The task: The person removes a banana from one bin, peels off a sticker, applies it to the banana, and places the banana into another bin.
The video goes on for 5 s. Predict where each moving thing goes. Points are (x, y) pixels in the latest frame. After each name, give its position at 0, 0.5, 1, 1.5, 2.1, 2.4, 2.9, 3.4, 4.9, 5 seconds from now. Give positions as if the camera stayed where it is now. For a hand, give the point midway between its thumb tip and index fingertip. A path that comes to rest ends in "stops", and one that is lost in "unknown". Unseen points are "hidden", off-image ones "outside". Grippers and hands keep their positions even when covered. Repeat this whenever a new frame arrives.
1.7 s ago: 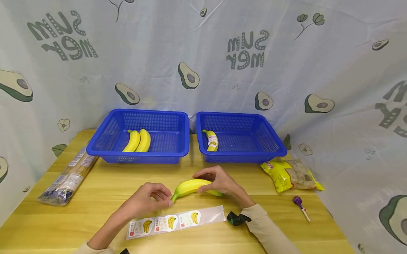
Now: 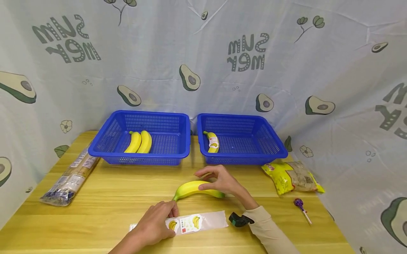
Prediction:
sticker backing strip: (179, 225) (183, 228) (187, 207) (188, 200) (189, 197) (189, 197) (189, 196) (192, 193) (198, 217) (199, 218)
white banana-print sticker: (191, 224) (198, 224) (200, 204) (203, 198) (204, 195) (203, 196) (205, 194) (204, 193) (206, 191) (207, 190)
left hand: (182, 229) (190, 231) (196, 208) (198, 202) (200, 198) (201, 196) (201, 194) (200, 192) (206, 215) (206, 218)
right hand: (204, 183) (204, 180) (203, 197) (205, 199) (207, 195) (205, 196) (207, 197) (212, 192) (217, 188) (216, 188)

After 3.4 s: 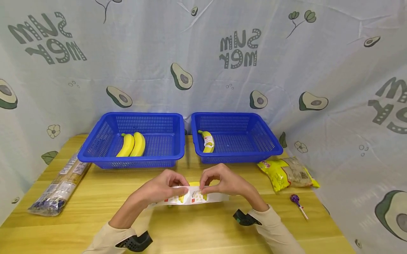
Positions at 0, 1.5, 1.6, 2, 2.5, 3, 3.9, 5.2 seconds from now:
sticker backing strip: (188, 196) (195, 219) stops
white banana-print sticker: (200, 195) (202, 192) (204, 192) (202, 191) (197, 187) stops
left hand: (196, 194) (203, 217) (203, 220) (203, 209) (196, 189) (194, 190) stops
right hand: (208, 194) (213, 189) (212, 189) (211, 188) (208, 184) (207, 183) (206, 183) (208, 191)

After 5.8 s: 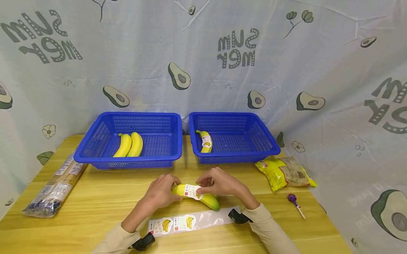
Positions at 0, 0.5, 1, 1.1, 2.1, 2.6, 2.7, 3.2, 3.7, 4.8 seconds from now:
yellow banana with green tips: (195, 192) (200, 191) (209, 188) (211, 184) (214, 144) (213, 132) (214, 131) (216, 128) (216, 134) (217, 141)
white banana-print sticker: (193, 191) (200, 190) (209, 187) (212, 183) (215, 143) (215, 131) (215, 130) (217, 127) (217, 133) (218, 141)
left hand: (188, 195) (194, 191) (192, 189) (194, 187) (202, 157) (203, 154) stops
right hand: (204, 191) (200, 188) (210, 181) (212, 175) (221, 134) (222, 124) (222, 123) (223, 122) (224, 129) (224, 138)

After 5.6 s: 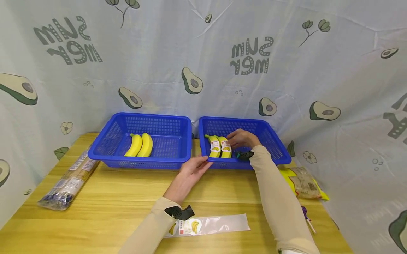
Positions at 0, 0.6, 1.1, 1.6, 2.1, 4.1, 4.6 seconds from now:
left hand: (213, 157) (213, 159) (205, 165) (189, 173) (164, 173) (98, 153) (99, 153)
right hand: (234, 141) (235, 133) (233, 129) (225, 129) (206, 130) (159, 129) (158, 133)

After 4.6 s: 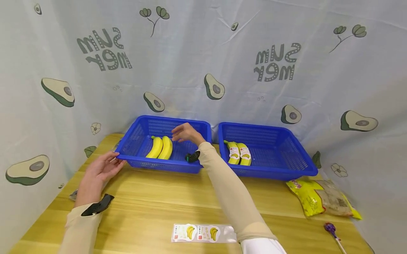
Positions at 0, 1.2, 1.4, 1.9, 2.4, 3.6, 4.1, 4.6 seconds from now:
yellow banana with green tips: (167, 147) (162, 147) (162, 148) (167, 143) (172, 137) (187, 134) (202, 143) (210, 154)
right hand: (178, 137) (170, 146) (170, 145) (175, 139) (178, 131) (193, 127) (206, 142) (216, 155)

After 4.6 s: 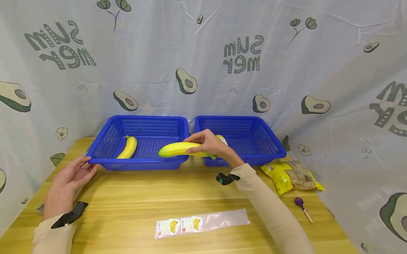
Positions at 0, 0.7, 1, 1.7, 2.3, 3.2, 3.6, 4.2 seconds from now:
yellow banana with green tips: (185, 148) (193, 163) (192, 169) (193, 178) (193, 180) (197, 183) stops
right hand: (192, 148) (201, 162) (201, 169) (201, 178) (203, 182) (206, 183) stops

